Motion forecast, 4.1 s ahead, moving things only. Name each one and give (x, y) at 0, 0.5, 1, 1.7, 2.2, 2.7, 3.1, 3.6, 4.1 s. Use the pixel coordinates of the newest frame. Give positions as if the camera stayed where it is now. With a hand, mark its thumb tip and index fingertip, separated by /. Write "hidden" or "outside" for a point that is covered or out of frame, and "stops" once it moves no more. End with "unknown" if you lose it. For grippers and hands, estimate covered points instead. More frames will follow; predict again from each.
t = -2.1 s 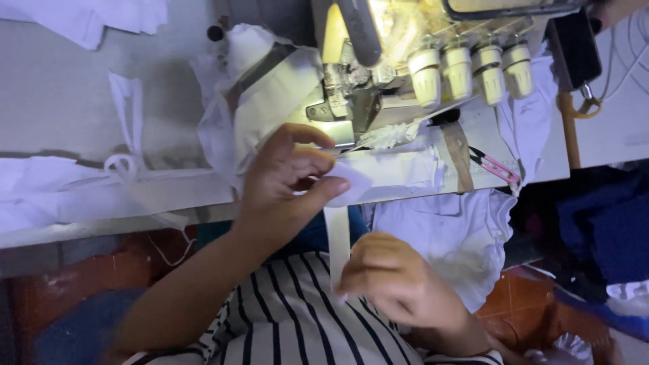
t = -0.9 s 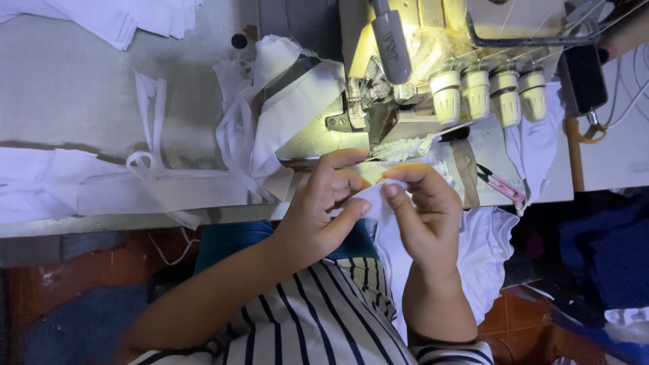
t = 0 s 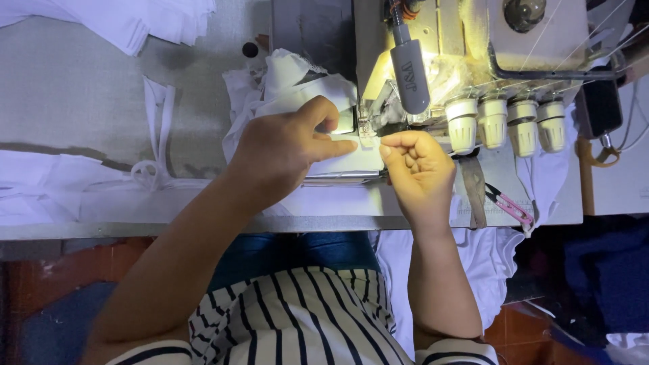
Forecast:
white fabric strip: (345, 160) (320, 98) (312, 121) stops
white fabric strip: (417, 207) (417, 207) (405, 201) (436, 207) (411, 208) (372, 222) (398, 226) (399, 230) (362, 183)
bunch of joined white fabric strips: (253, 99) (257, 79) (262, 115) stops
left hand: (325, 135)/(345, 146) (313, 114)/(328, 96) (391, 210)/(391, 203) (423, 214)/(440, 222) (395, 216)/(427, 185) (345, 194)/(351, 182) (390, 224)/(400, 176) (377, 223)/(411, 196) (345, 173)/(355, 155)
right hand: (388, 147)/(388, 140) (399, 154)/(400, 151) (435, 209)/(446, 210) (448, 211)/(461, 200) (461, 210)/(463, 207) (397, 301)/(379, 313) (393, 242)/(398, 237) (401, 226)/(405, 224) (383, 175)/(400, 169)

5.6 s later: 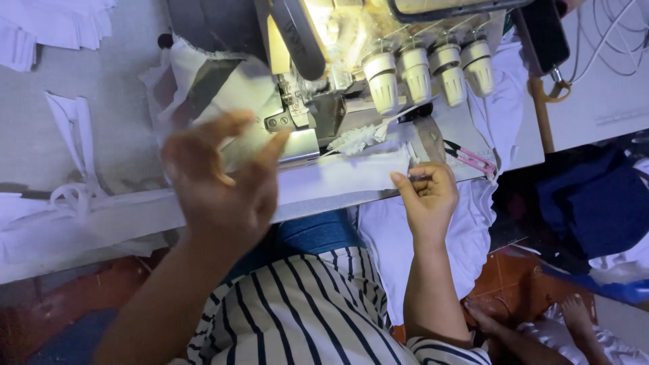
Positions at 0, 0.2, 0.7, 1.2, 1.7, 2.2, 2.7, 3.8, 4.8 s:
white fabric strip: (238, 101) (238, 101) (238, 101) (238, 101) (238, 101) (238, 101) (238, 101) (238, 101) (219, 117)
white fabric strip: (345, 177) (362, 171) (385, 187) (330, 180) (282, 232) (325, 198) (325, 179) (266, 186) (326, 188)
bunch of joined white fabric strips: (177, 91) (177, 91) (177, 91) (177, 91) (177, 91) (177, 91) (177, 91) (177, 91) (159, 111)
left hand: (276, 143)/(281, 130) (351, 194)/(344, 184) (388, 200)/(402, 169) (287, 193)/(285, 188) (306, 193)/(289, 159) (315, 196)/(314, 145) (296, 166)/(279, 136) (172, 161)/(141, 161) (194, 172)/(190, 180)
right hand: (394, 175)/(413, 175) (397, 179)/(410, 180) (407, 189)/(426, 179) (402, 175)/(409, 177) (337, 284)/(315, 285) (345, 202)/(346, 183) (401, 169)/(407, 156) (411, 209)/(416, 197) (391, 167)/(398, 158)

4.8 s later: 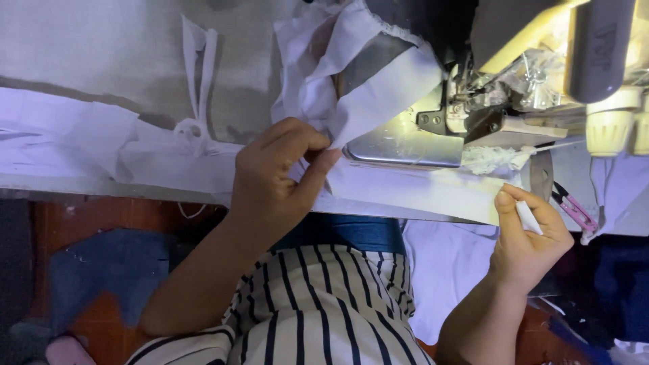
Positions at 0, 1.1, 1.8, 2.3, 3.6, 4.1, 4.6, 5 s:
white fabric strip: (380, 96) (389, 115) (418, 133) (416, 130) (336, 105) (353, 113) (384, 100) (384, 100)
white fabric strip: (416, 193) (380, 167) (375, 191) (369, 187) hidden hidden hidden hidden
white fabric strip: hidden hidden hidden hidden (384, 186) (425, 198) (444, 209) (450, 240)
bunch of joined white fabric strips: (314, 71) (311, 88) (322, 109) (312, 94) (290, 134) (296, 144) (313, 123) (313, 123)
left hand: (337, 148)/(329, 155) (318, 157)/(322, 162) (305, 157)/(299, 133) (369, 217)/(346, 137) (251, 106)/(268, 92) (257, 128)/(259, 132) (405, 274)/(415, 231) (484, 225)/(497, 217)
right hand: (502, 194)/(513, 188) (377, 182)/(375, 193) (398, 195)/(406, 180) (396, 191)/(400, 168) (427, 207)/(428, 201) (501, 215)/(517, 213) (501, 237)/(533, 229) (521, 214)/(526, 209)

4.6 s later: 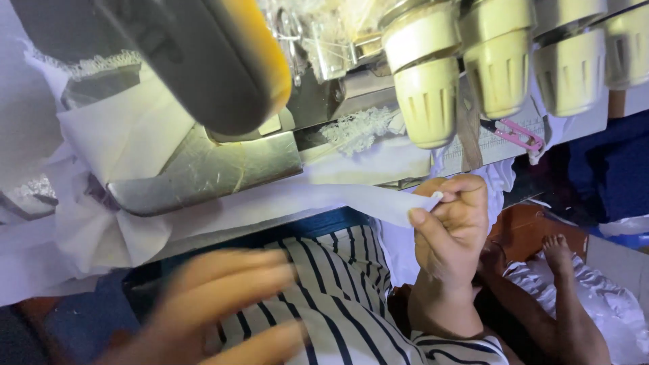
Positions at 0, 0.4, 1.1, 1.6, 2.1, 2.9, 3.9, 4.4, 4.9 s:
white fabric strip: (345, 200) (337, 256) (211, 243) (171, 268) (280, 276) (296, 286) (257, 160) (186, 75) (150, 129)
white fabric strip: hidden hidden hidden hidden hidden hidden hidden (287, 206) (361, 178)
bunch of joined white fabric strips: (96, 208) (96, 208) (96, 208) (96, 208) (96, 208) (96, 208) (96, 208) (25, 80) (92, 176)
left hand: (279, 329)/(268, 281) (341, 254)/(363, 231) (63, 265)/(83, 263) (84, 326)/(101, 316) (298, 268)/(280, 230) (293, 297)/(241, 256) (195, 137)/(234, 125) (190, 84)/(155, 68) (351, 256)/(358, 255)
right hand: (414, 214)/(448, 193) (430, 179)/(436, 170) (436, 171)/(436, 179) (371, 320)/(352, 322) outside (301, 282)/(310, 261) (307, 127)/(309, 122) (424, 123)/(428, 123) (438, 162)/(440, 167)

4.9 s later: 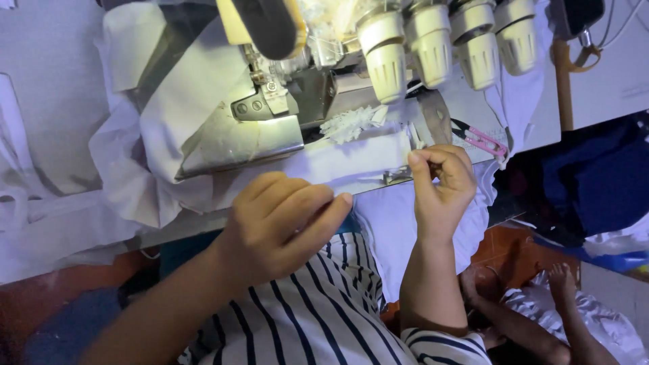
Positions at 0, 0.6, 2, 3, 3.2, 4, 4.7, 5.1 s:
white fabric strip: (350, 162) (368, 169) (338, 226) (325, 224) (331, 226) (289, 190) (271, 128) (227, 78)
left hand: (338, 202)/(344, 201) (364, 185)/(385, 174) (341, 231)/(341, 206) (318, 231)/(324, 194) (335, 242)/(335, 201) (267, 182)/(267, 145) (214, 115)/(237, 134) (227, 80)/(235, 74)
right hand: (414, 153)/(416, 158) (394, 190)/(398, 196) (365, 216)/(401, 154) (358, 206)/(382, 149) (353, 208)/(376, 153) (323, 172)/(359, 107) (311, 106)/(306, 101) (308, 90)/(306, 89)

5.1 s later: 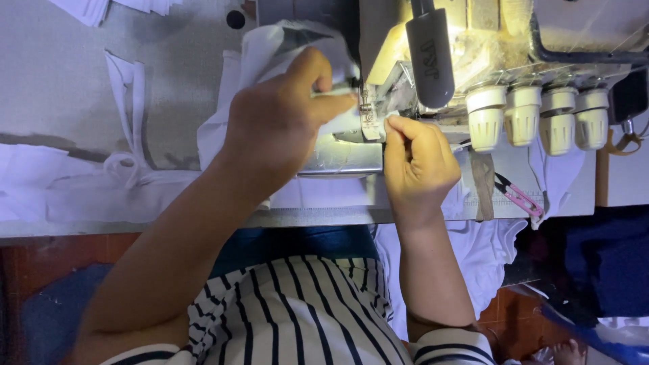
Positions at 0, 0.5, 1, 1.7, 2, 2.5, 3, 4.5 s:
white fabric strip: (335, 101) (315, 110) (315, 110) (315, 110) (315, 110) (315, 110) (315, 110) hidden
white fabric strip: hidden (430, 189) (469, 190) (423, 210) (421, 216) (468, 229) (464, 229) (327, 101)
left hand: (332, 103)/(341, 100) (350, 125)/(368, 126) (442, 204)/(455, 198) (397, 216)/(399, 230) (402, 234)/(404, 242) (457, 228)/(453, 227) (448, 220)/(443, 221) (327, 97)/(329, 88)
right hand: (395, 124)/(394, 123) (475, 198)/(479, 195) (461, 210)/(463, 212) (416, 200)/(429, 198) (427, 212)/(440, 213) (460, 227)/(463, 212) (435, 240)/(454, 218) (397, 128)/(402, 135)

